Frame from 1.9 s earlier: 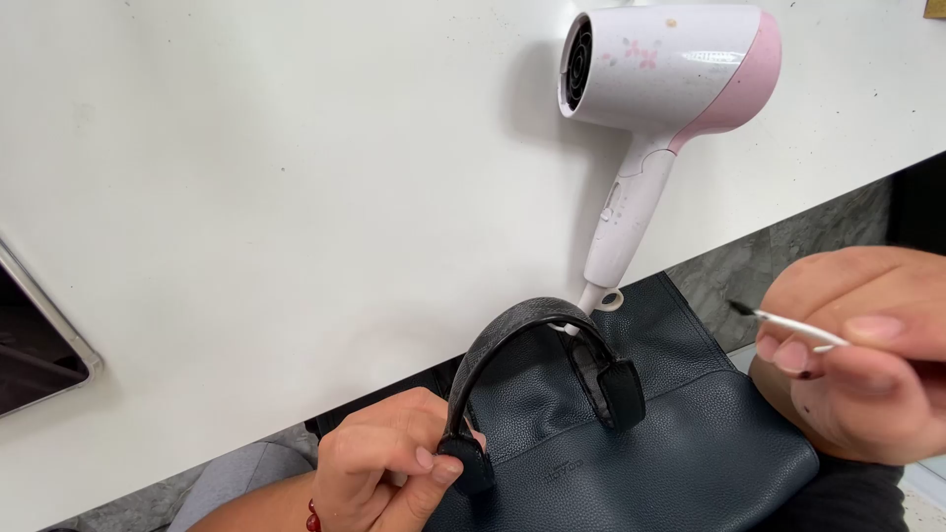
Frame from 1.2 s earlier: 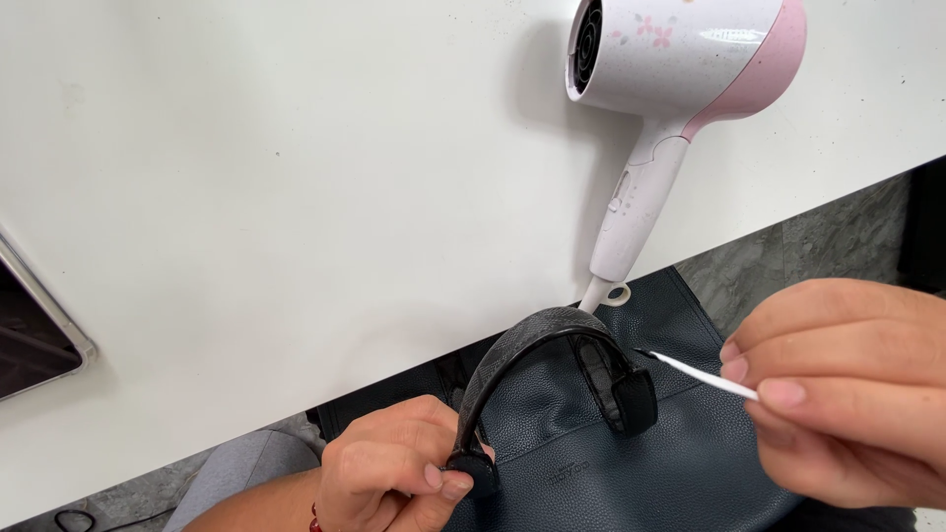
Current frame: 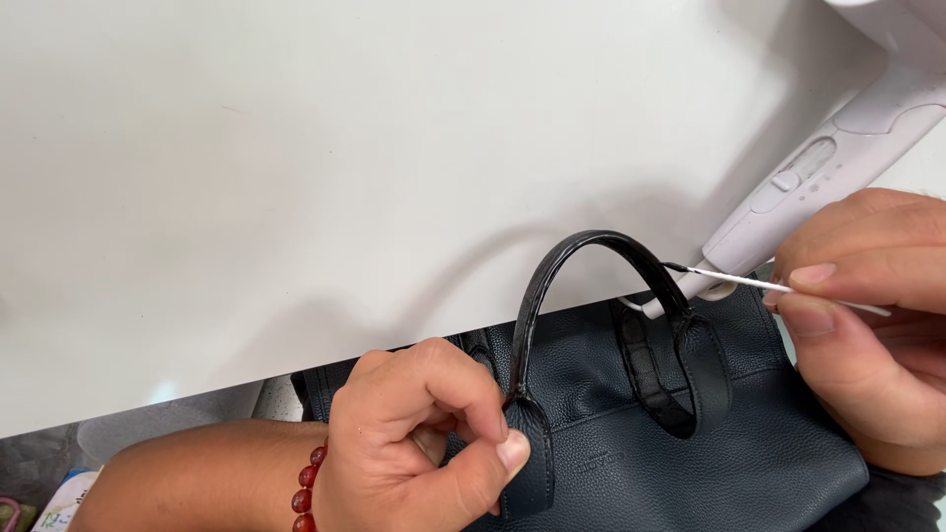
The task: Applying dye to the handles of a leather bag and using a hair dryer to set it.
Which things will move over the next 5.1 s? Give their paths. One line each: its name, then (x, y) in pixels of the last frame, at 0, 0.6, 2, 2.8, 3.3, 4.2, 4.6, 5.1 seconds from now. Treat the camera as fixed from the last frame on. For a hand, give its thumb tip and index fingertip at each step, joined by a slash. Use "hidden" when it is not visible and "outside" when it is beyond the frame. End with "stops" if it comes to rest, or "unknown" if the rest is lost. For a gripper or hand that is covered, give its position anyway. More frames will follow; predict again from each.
dark navy leather bag: (591, 421) (586, 428) (578, 433) (579, 441) (579, 451) (625, 466) (634, 466) (634, 462)
small white dye brush: (776, 288) (731, 281) (725, 297) (730, 308) (833, 254) (843, 270) (843, 281) (836, 295)
left hand: (507, 433)/(481, 434) (516, 428)/(483, 432) (510, 434)/(475, 439) (509, 447)/(473, 445) (498, 429)/(468, 423) (501, 417)/(477, 415) (496, 410)/(469, 409) (482, 389)/(444, 390)
right hand: (782, 299)/(808, 283) (738, 287)/(768, 264) (734, 309)/(760, 278) (739, 325)/(769, 292) (900, 293)/(898, 257) (878, 296)/(901, 275) (873, 294)/(919, 276) (851, 313)/(912, 288)

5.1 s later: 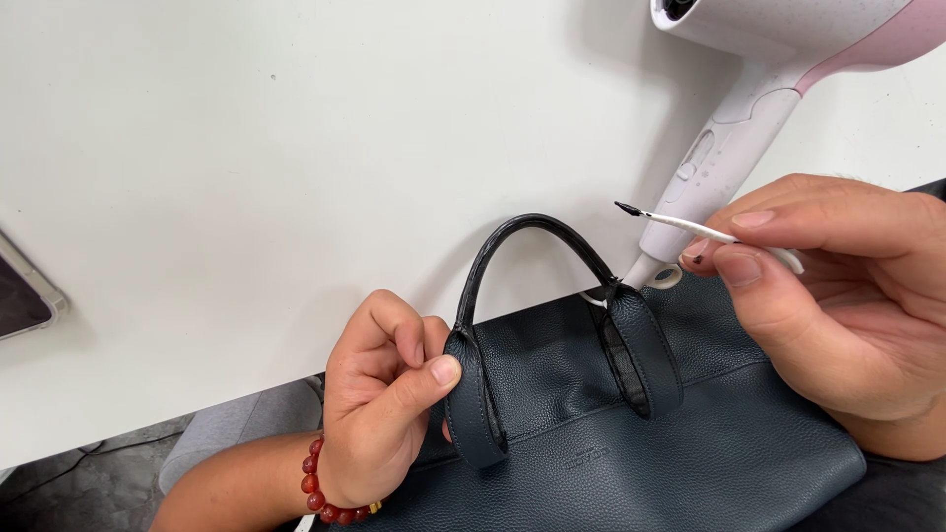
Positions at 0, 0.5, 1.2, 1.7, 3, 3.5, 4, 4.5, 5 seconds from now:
dark navy leather bag: (584, 418) (571, 418) (572, 405) (569, 404) (780, 381) (785, 376) (796, 378) (788, 377) (776, 381)
small white dye brush: (709, 233) (823, 188) (711, 249) (712, 228) (880, 316) (887, 322) (885, 325) (887, 327) (918, 360)
left hand: (444, 359)/(412, 360) (434, 371)/(402, 361) (448, 405)/(410, 388) (449, 405)/(412, 391) (730, 370)/(714, 351) (739, 366)/(722, 347) (760, 400)/(742, 381) (734, 383)/(713, 365) (713, 374)/(695, 353)
right hand: (731, 250)/(757, 214) (887, 215)/(810, 233) (785, 248)/(777, 226) (774, 249)/(769, 219) (901, 344)/(896, 326) (910, 349)/(904, 333) (899, 354)/(898, 343) (916, 353)/(910, 338) (939, 392)/outside

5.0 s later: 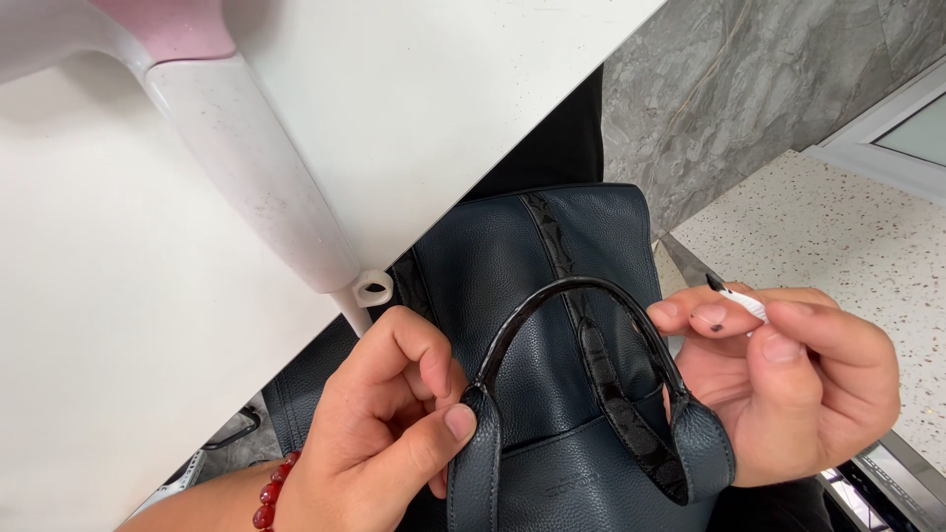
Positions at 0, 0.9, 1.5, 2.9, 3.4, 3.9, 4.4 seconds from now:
dark navy leather bag: (547, 392) (548, 449) outside outside outside outside outside
small white dye brush: (742, 300) (757, 330) (687, 332) (720, 292) (727, 287) (718, 292) (710, 291)
left hand: (464, 410)/(437, 391) (435, 426)/(477, 348) outside/(512, 418) (453, 504)/(466, 441) (448, 525)/(447, 449) (436, 522)/(417, 471) (438, 524)/(415, 465)
right hand: (772, 337)/(773, 331) (793, 356)/(788, 355) (729, 355)/(716, 356) (755, 319)/(727, 328) (765, 312)/(729, 316) (759, 317)/(728, 310) (748, 312)/(714, 319)

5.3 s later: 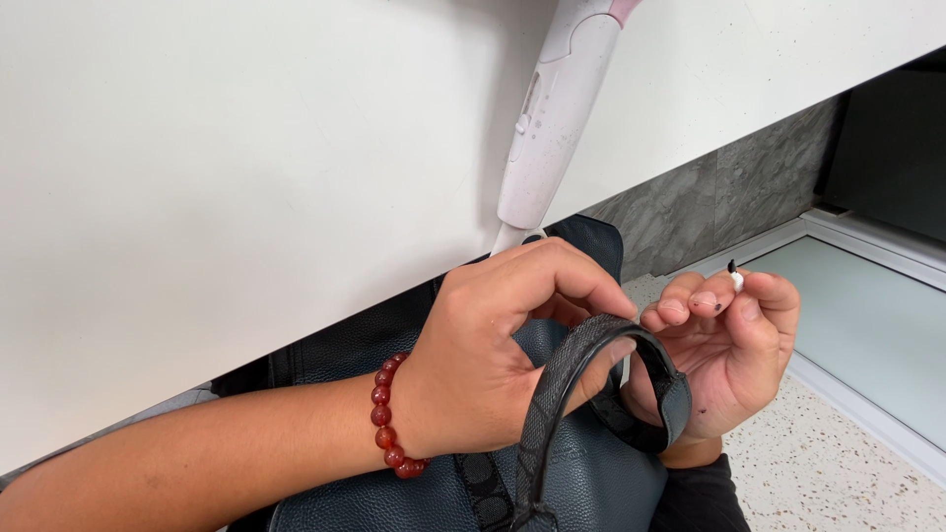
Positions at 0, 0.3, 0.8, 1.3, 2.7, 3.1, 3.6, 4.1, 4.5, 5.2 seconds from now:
dark navy leather bag: (569, 440) (571, 425) (584, 424) (604, 416) (556, 442) (579, 477) (573, 503) (596, 519) (591, 501) (616, 503)
small white dye brush: (736, 278) (729, 277) (741, 280) (722, 292) (721, 340) (734, 312) (754, 309) (769, 246) (770, 254) (766, 253)
left hand: (630, 354)/(615, 316) (615, 332)/(616, 288) (622, 321)/(623, 277) (574, 324)/(585, 286) (442, 350)/(453, 355) outside/(532, 423) (499, 473)/(562, 461) outside (551, 495)/(588, 508) (556, 475)/(591, 488)
right hand: (752, 298)/(741, 294) (749, 297)/(740, 285) (760, 297)/(750, 296) (741, 313)/(746, 307) (740, 359)/(749, 359) (755, 329)/(755, 336) (772, 333)/(781, 331) (783, 275)/(782, 274) (791, 282)/(793, 275) (784, 287)/(788, 272)

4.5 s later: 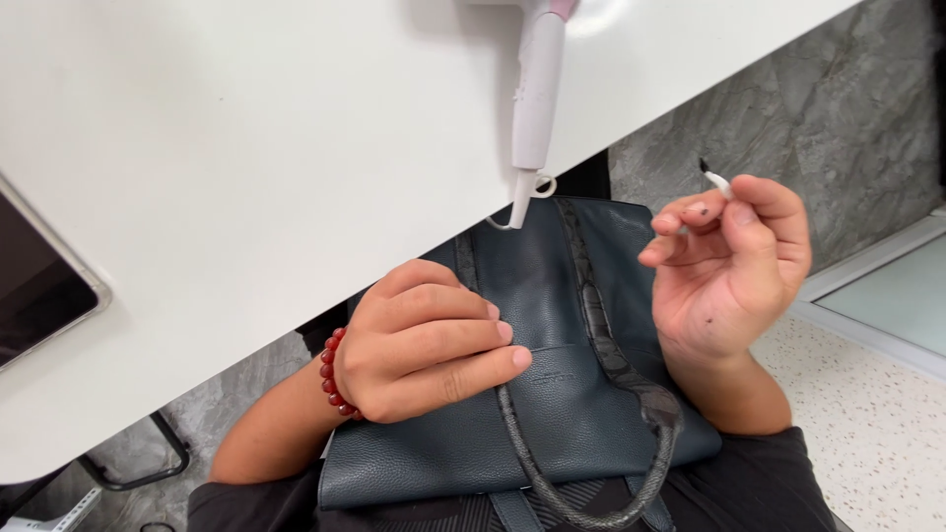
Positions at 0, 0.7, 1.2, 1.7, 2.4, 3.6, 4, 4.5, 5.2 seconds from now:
dark navy leather bag: (535, 352) (564, 361) (570, 358) (573, 327) (560, 350) (518, 350) (511, 345) (507, 347) (541, 348)
small white dye brush: (717, 180) (705, 177) (699, 180) (698, 183) (674, 181) outside outside outside outside
left hand: (511, 355)/(525, 347) (517, 345)/(531, 339) (515, 337)/(527, 331) (493, 425)/(500, 416) (488, 387)/(502, 359) (439, 392)/(459, 378) (437, 386)/(457, 373) (435, 381)/(450, 370) (438, 373)/(458, 360)
right hand: (748, 202)/(736, 191) (736, 205)/(724, 187) (732, 208)/(722, 187) (731, 208)/(719, 194) (708, 200)/(709, 164) outside outside outside outside

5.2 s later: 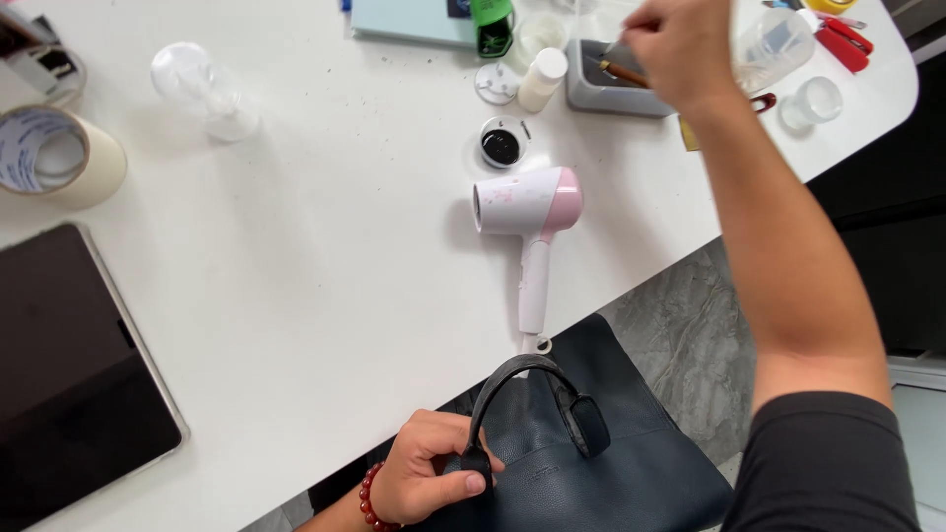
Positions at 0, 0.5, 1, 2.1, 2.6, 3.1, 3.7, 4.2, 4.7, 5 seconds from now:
dark navy leather bag: (559, 451) (565, 445) (564, 446) (561, 451) (565, 450) (564, 449) (559, 450) (534, 462) (530, 459) (534, 454)
small white dye brush: (616, 43) (631, 48) (659, 28) (662, 44) (645, 56) (669, 49) (659, 51) (637, 52) (656, 53) (648, 56)
left hand: (481, 481)/(492, 470) (486, 477)/(491, 470) (484, 475)/(491, 466) (480, 481)/(487, 470) (483, 477)/(490, 468) (482, 477)/(491, 466) (473, 427)/(477, 422) (459, 413)/(454, 425) (456, 410)/(439, 431) (457, 409)/(440, 429)
right hand: (630, 33)/(629, 30) (653, 29)/(653, 20) (677, 20)/(682, 16) (674, 40)/(675, 35) (675, 50)/(666, 46) (678, 56)/(668, 56) (675, 55)/(664, 52) (661, 47)/(661, 47) (678, 51)/(674, 52) (673, 50)/(670, 47)

